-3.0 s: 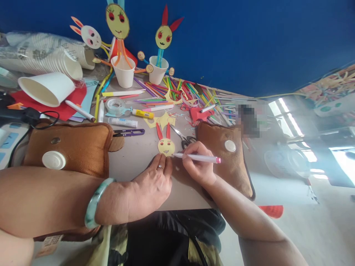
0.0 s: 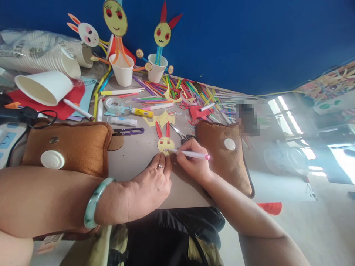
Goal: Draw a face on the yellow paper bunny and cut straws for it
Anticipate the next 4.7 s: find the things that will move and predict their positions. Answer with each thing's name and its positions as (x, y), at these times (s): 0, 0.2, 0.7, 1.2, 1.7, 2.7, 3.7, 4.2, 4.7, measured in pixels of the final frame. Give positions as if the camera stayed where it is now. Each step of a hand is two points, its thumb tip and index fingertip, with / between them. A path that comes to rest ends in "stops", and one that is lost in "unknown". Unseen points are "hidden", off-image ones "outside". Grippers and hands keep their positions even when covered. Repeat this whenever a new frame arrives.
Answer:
white marker with pink end: (190, 154) (195, 154) (192, 154) (190, 154) (190, 155) (202, 151) (214, 151) (210, 157) (199, 156)
pink marker cap: hidden hidden hidden hidden hidden hidden (181, 174) (179, 172) (174, 166)
left hand: (165, 182)/(167, 166) (165, 182)/(167, 167) (166, 183)/(167, 166) (166, 183)/(167, 166) (167, 184)/(167, 167) (168, 182)/(165, 169) (191, 177)/(176, 185) (187, 177)/(177, 182) (184, 169)/(177, 172)
right hand: (181, 150)/(183, 154) (184, 150)/(186, 153) (182, 151)/(184, 154) (180, 151)/(182, 154) (179, 152)/(182, 155) (190, 145)/(193, 148) (207, 146)/(207, 151) (202, 157)/(201, 158) (195, 160)/(193, 159)

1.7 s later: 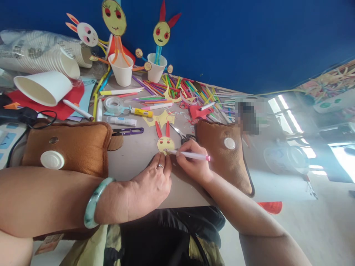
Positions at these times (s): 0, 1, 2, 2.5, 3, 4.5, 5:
white marker with pink end: (190, 154) (202, 151) (216, 151) (212, 157) (202, 156) (224, 138) (222, 135)
pink marker cap: hidden hidden (181, 174) (179, 171) (174, 165) (197, 138) (194, 136)
left hand: (167, 183)/(167, 167) (168, 181)/(165, 169) (190, 177)/(176, 184) (186, 176)/(177, 182) (183, 169)/(177, 172) unknown
right hand: (179, 152)/(181, 154) (189, 145)/(193, 147) (207, 146)/(207, 151) (201, 157)/(201, 157) (195, 160)/(192, 159) (215, 132)/(216, 139) (211, 129)/(215, 136)

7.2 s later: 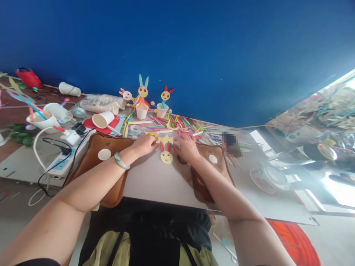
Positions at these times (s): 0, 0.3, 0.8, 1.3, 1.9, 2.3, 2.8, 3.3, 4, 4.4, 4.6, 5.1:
yellow paper bunny head with red ears: (166, 157) (166, 157) (166, 157) (167, 157) (167, 158) (167, 159) (168, 161) (167, 161) (160, 165) stops
left hand: (159, 144)/(152, 148) (163, 151)/(159, 153) (161, 152)/(162, 151) (164, 145)/(165, 141) (164, 146)/(165, 142) (163, 151)/(163, 144) (166, 157)/(167, 159) (166, 165)/(166, 164) (165, 155)/(165, 154) (166, 140)/(164, 141) (164, 137)/(162, 139) (163, 137)/(164, 140)
right hand: (174, 145)/(173, 141) (173, 151)/(173, 151) (173, 153)/(174, 154) (170, 153)/(173, 153) (170, 156)/(172, 155) (169, 157)/(170, 156) (175, 147)/(173, 144) (171, 148)/(168, 143) (182, 142)/(178, 133) (176, 148)/(169, 141) (181, 148)/(180, 148) (185, 158)/(187, 157)

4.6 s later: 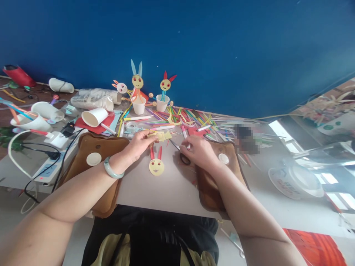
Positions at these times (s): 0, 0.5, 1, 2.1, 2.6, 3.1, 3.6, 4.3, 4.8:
yellow paper bunny head with red ears: (156, 167) (156, 167) (156, 167) (156, 167) (163, 166) (159, 169) hidden hidden (154, 160)
black-handled scissors: (181, 152) (182, 151) (183, 151) (180, 140) (182, 138) (167, 139) (143, 138) (152, 138) (184, 143)
left hand: (161, 136)/(160, 138) (160, 136)/(161, 139) (160, 134)/(160, 135) (160, 140)/(161, 140) (158, 165)/(158, 168) (159, 166)/(157, 168) (157, 169)/(157, 170) (157, 167)/(157, 165) (163, 142)/(162, 144)
right hand: (183, 148)/(182, 146) (188, 158)/(190, 156) (190, 157)/(192, 155) (173, 145)/(180, 146) (177, 142)/(181, 143) (167, 145)/(169, 144) (148, 144)/(150, 142) (155, 143)/(158, 142) (176, 147)/(178, 149)

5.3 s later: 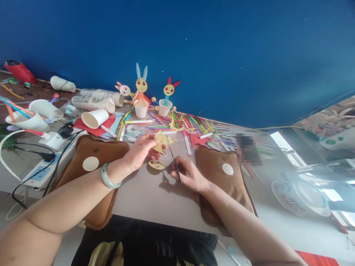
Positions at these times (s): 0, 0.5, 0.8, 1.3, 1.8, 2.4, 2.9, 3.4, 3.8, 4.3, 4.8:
yellow paper scrap: (160, 143) (164, 148) (166, 149) (167, 150) (167, 150) (167, 150) (167, 150) (166, 150) stops
left hand: (160, 140)/(158, 140) (164, 146)/(160, 146) stops

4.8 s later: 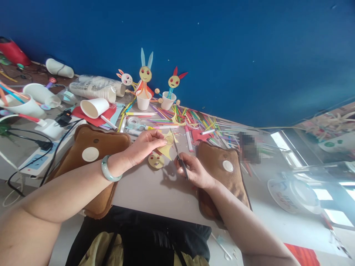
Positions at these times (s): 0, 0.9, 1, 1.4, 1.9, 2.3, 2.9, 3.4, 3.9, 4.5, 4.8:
yellow paper scrap: (166, 143) (165, 144) (165, 144) (164, 143) (163, 142) (163, 140) (161, 138) (160, 136) (160, 136) (162, 138) (162, 139)

